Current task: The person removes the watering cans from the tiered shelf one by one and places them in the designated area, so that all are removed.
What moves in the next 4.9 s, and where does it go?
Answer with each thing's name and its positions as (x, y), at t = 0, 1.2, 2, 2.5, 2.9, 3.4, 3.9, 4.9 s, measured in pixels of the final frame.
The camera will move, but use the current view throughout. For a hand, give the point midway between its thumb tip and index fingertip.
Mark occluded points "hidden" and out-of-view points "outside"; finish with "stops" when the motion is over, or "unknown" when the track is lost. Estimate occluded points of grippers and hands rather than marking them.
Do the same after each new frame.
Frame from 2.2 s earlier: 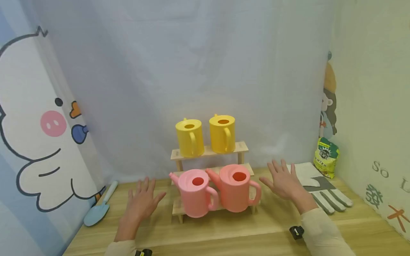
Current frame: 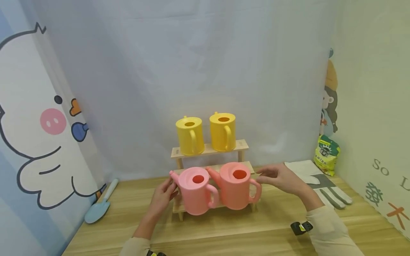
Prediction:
coral pink watering can: (235, 186) (235, 186) (236, 186) (239, 184) (249, 179) (268, 166) (279, 157) (265, 162)
right hand: (251, 174) (243, 182) (244, 179) (247, 173) (257, 166) (279, 157) (289, 152) (268, 160)

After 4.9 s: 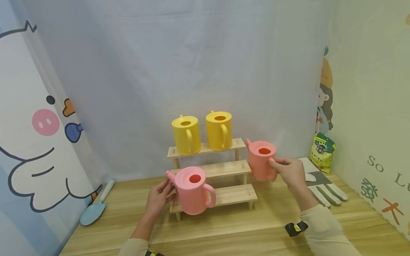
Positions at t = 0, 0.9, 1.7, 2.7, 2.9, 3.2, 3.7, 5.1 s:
coral pink watering can: (262, 161) (257, 166) (254, 163) stops
right hand: (265, 159) (256, 165) (255, 165) (259, 154) (248, 155) (228, 164) (205, 181) (201, 184)

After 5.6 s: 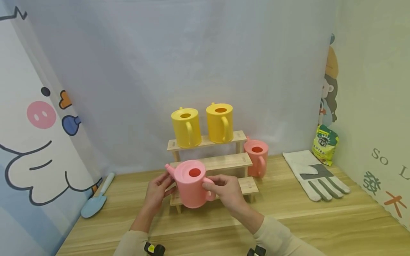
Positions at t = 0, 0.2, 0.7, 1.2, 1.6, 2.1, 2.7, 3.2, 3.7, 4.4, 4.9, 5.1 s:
light pink watering can: (192, 184) (192, 184) (196, 181) (214, 157) (238, 142) (271, 130) (287, 136) (287, 147) (282, 156) (279, 156) stops
right hand: (201, 179) (201, 179) (207, 171) (226, 154) (249, 141) (277, 130) (288, 134) (287, 145) (282, 151) (278, 156) stops

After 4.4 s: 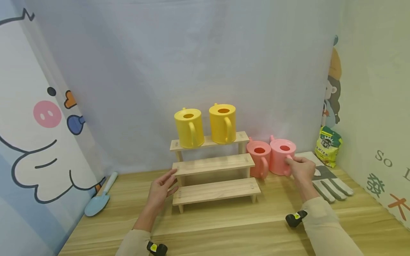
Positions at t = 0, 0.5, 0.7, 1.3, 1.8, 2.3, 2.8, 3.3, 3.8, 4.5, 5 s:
right hand: (281, 157) (281, 156) (281, 155) (282, 154) (285, 144) (266, 139) (239, 135) (227, 128) (221, 123) stops

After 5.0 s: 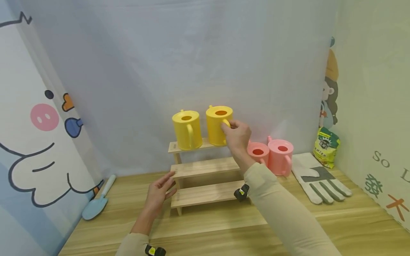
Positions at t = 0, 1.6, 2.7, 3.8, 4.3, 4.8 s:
yellow watering can: (220, 126) (230, 124) (262, 139) (277, 160) (278, 170) (273, 177)
right hand: (220, 123) (232, 124) (266, 140) (283, 163) (282, 172) (278, 179)

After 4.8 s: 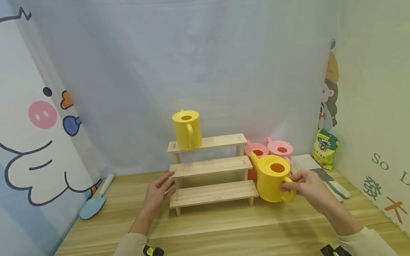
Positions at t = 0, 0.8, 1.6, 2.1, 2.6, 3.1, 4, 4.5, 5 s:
right hand: (277, 181) (276, 191) (277, 187) (276, 187) (279, 176) (255, 158) (204, 143) (194, 136) (190, 130)

